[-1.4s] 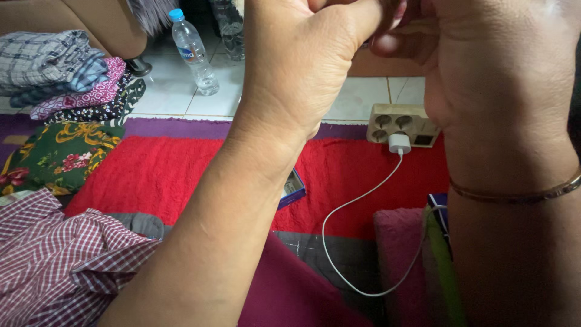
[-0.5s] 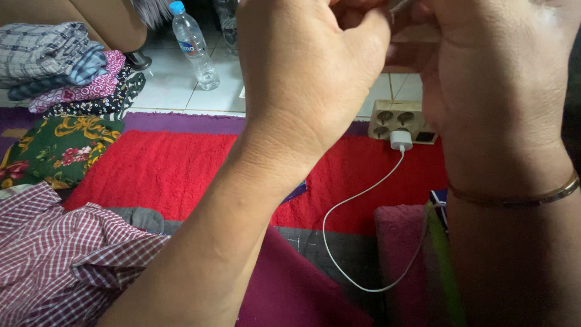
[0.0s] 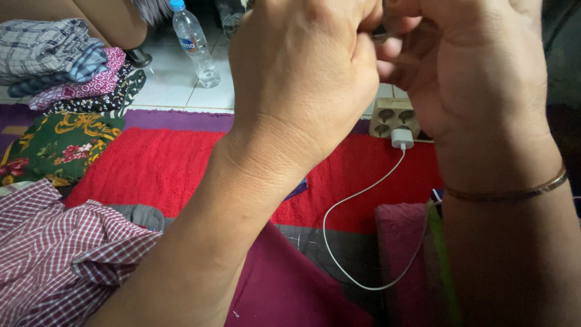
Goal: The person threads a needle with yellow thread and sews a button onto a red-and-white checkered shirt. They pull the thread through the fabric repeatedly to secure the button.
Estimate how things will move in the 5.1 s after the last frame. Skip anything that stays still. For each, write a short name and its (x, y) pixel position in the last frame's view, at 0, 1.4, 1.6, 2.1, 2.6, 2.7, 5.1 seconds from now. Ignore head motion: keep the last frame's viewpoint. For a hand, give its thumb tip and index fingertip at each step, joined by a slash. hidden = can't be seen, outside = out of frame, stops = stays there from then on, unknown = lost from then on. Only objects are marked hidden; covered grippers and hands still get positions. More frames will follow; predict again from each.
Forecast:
left hand: (357, 28)/(365, 25) outside outside unknown
right hand: outside/(407, 11) (297, 130)/(296, 129) (283, 136)/(285, 140) (301, 155)/(307, 151) (301, 163)/(303, 158) (300, 159)/(304, 157) (306, 174)/(299, 166)

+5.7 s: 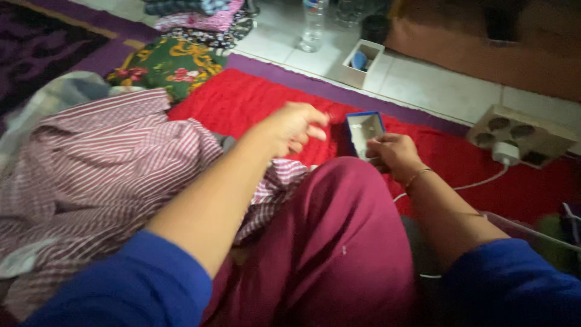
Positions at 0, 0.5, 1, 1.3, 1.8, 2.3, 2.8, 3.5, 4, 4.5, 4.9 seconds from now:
sewing needle: hidden hidden (342, 116) (317, 122) hidden hidden hidden hidden (461, 105) hidden hidden
yellow thread: hidden hidden (348, 138) (337, 150) hidden hidden hidden hidden (318, 181) (285, 220) (285, 223)
left hand: (321, 119)/(320, 123) (359, 158)/(354, 164) (335, 116)/(332, 122) (313, 121)/(309, 126) outside/(3, 86) (219, 109)/(225, 111) (231, 134)/(247, 142) (22, 173)/(34, 174) outside/(7, 213) (123, 267)/(125, 267) (104, 280)/(107, 274)
right hand: (370, 142)/(369, 145) (378, 144)/(376, 147) (377, 146)/(375, 150) (376, 146)/(374, 151) (368, 140)/(372, 137) (254, 137)/(229, 135) (237, 153)/(226, 155) (514, 6)/(534, 2) (435, 113)/(438, 116) (391, 190)/(393, 200) (377, 189)/(398, 197)

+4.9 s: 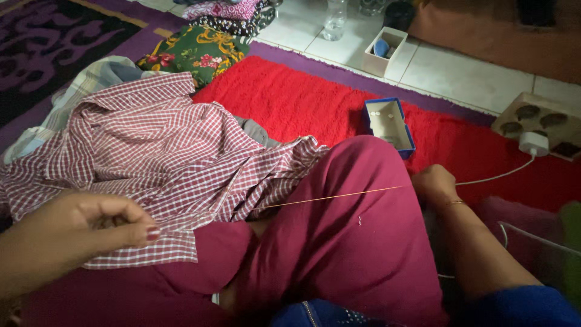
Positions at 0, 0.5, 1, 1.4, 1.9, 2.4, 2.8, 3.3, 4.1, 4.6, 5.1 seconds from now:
yellow thread: (309, 201) (314, 209) (308, 210) (312, 213) (320, 186) (311, 183) (334, 167) (327, 175) (346, 181) stops
left hand: (149, 235)/(150, 231) (177, 244)/(168, 252) (171, 254)/(167, 259) (178, 237)/(180, 243) (150, 181)/(164, 183) (127, 197)/(137, 200) (135, 205)/(139, 211) (157, 234)/(156, 222) (341, 118)/(325, 123) (333, 125)/(332, 132) (332, 104)/(331, 115)
right hand: (400, 176)/(421, 186) (430, 190)/(428, 187) (438, 175)/(442, 177) (441, 186)/(432, 182) (413, 171)/(382, 189) (443, 139)/(439, 139) (502, 132)/(499, 128) (421, 153)/(424, 151) (403, 175)/(410, 175) (413, 165)/(416, 165) (402, 140)/(402, 135)

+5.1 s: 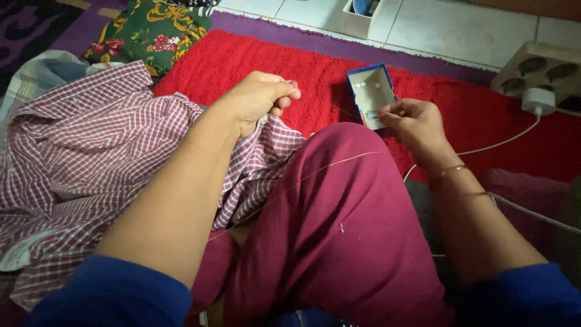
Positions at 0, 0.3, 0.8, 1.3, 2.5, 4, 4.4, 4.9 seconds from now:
small blue cardboard box: (372, 94) (372, 94) (372, 94) (372, 94) (369, 93) (372, 89) (381, 92) (381, 80)
left hand: (295, 85)/(296, 98) (300, 74)/(303, 90) (292, 60)/(304, 82) (286, 68)/(291, 62) (246, 76)/(253, 69) (294, 84)/(291, 76) (347, 104)/(352, 96) (354, 119)/(345, 125)
right hand: (380, 115)/(379, 109) (342, 106)/(338, 99) (352, 93)/(349, 99) (373, 89)/(369, 88) (377, 118)/(377, 106) (380, 112)/(378, 99) (392, 91)/(398, 85) (373, 107)/(372, 109)

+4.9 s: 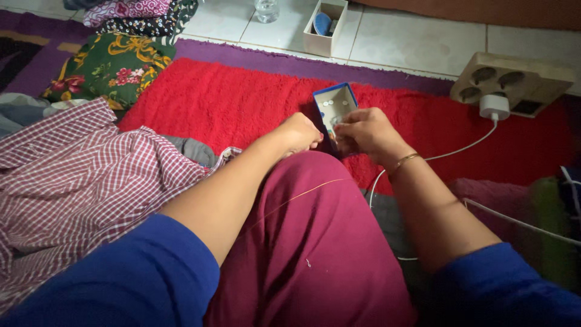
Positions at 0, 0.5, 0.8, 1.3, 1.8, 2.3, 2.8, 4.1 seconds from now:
yellow thread: (304, 193) (304, 190) (303, 191) (303, 191) (301, 195) (302, 195) (296, 192) (293, 200)
razor blade: (336, 123) (333, 125) (332, 127) (331, 123) (335, 108) (341, 115) hidden (345, 125)
left hand: (322, 138)/(314, 145) (315, 132)/(309, 133) (320, 128)/(312, 132) (322, 132)/(319, 136) (334, 131)/(336, 141) (333, 134)/(330, 142) (314, 107)/(313, 105) (275, 219)/(265, 208)
right hand: (337, 126)/(338, 128) (319, 137)/(325, 132) (333, 131)/(338, 124) (333, 126)/(337, 121) (338, 112)/(339, 110) (350, 117)/(351, 106) (355, 103)/(358, 110) (358, 173)/(356, 171)

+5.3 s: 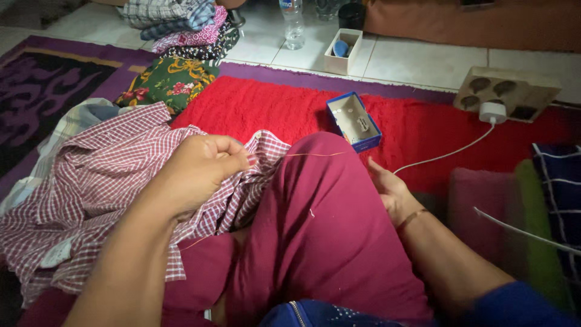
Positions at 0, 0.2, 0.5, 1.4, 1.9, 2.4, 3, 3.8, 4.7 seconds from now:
sewing needle: hidden hidden hidden (327, 33) (399, 22) (355, 27) (333, 27) (371, 49) (412, 89)
yellow thread: (304, 154) (303, 155) (302, 154) hidden hidden hidden (214, 236) (244, 132) (263, 136)
left hand: (247, 161)/(250, 168) (236, 162)/(242, 166) (229, 168)/(233, 170) outside outside (172, 238)/(174, 241) (190, 233)/(185, 226) outside (24, 177)/(29, 183)
right hand: (364, 161)/(341, 168) (358, 162)/(346, 162) (369, 157)/(356, 163) (324, 52)/(320, 54) (392, 30)/(387, 34) (348, 49)/(345, 48) (329, 49)/(325, 54) (364, 66)/(359, 67) (406, 98)/(403, 94)

